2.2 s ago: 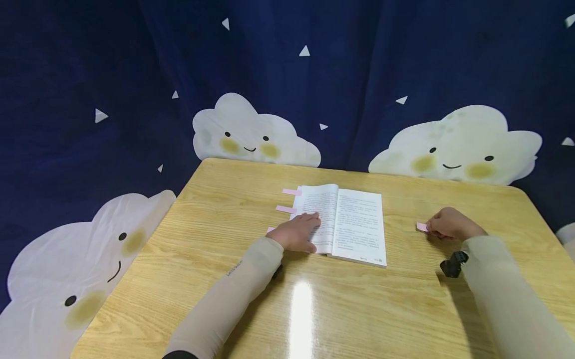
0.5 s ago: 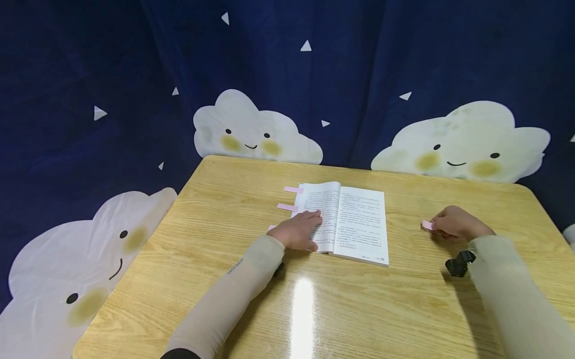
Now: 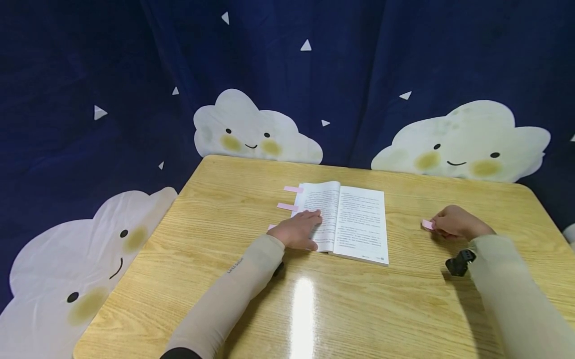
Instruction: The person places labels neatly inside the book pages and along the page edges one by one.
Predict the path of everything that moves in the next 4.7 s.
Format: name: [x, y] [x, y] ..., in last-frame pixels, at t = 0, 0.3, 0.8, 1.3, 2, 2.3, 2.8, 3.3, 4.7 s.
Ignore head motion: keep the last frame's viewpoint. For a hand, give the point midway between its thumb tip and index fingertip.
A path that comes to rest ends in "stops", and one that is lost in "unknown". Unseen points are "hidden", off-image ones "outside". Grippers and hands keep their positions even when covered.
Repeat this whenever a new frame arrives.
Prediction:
pink sticky label: [428, 224] [428, 225] [431, 224] [410, 212] [389, 198] [385, 198] [381, 198] [381, 198] [393, 201]
right hand: [434, 229] [434, 229] [435, 226] [414, 212] [395, 199] [390, 197] [386, 199] [387, 200] [429, 196]

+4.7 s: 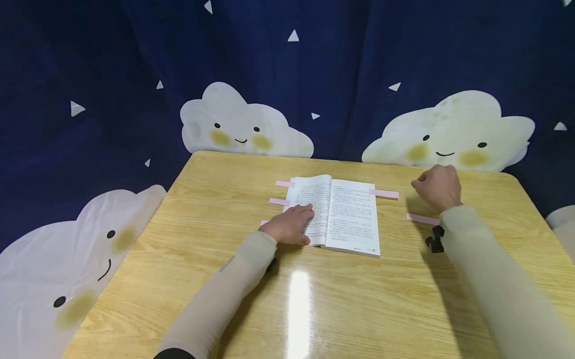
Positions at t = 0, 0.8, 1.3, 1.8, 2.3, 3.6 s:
right hand: [419, 188] [430, 209] [426, 218] stops

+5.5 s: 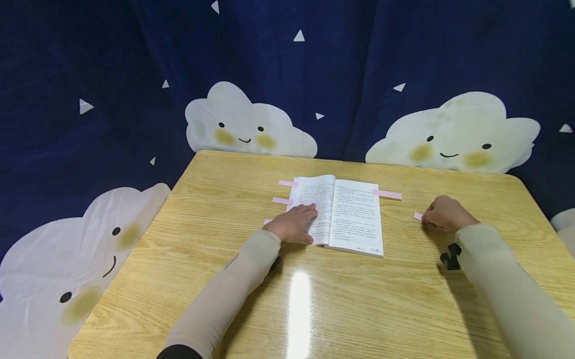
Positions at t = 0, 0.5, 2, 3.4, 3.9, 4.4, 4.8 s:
pink sticky label: [419, 216] [420, 215] [418, 216] [419, 215] [418, 217] [410, 211] [385, 211]
right hand: [428, 224] [428, 223] [424, 222] [424, 221] [424, 221] [414, 214] [389, 214]

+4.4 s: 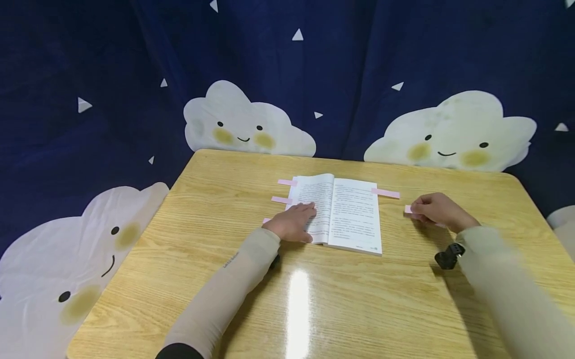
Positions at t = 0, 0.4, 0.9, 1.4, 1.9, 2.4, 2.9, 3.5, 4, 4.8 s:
pink sticky label: [409, 209] [383, 210] [378, 209] [378, 209] [377, 209] [376, 209] [384, 212] stops
right hand: [413, 212] [388, 212] [384, 213] [383, 213] [384, 215] [382, 214] [381, 212] [386, 210] [434, 207] [432, 218]

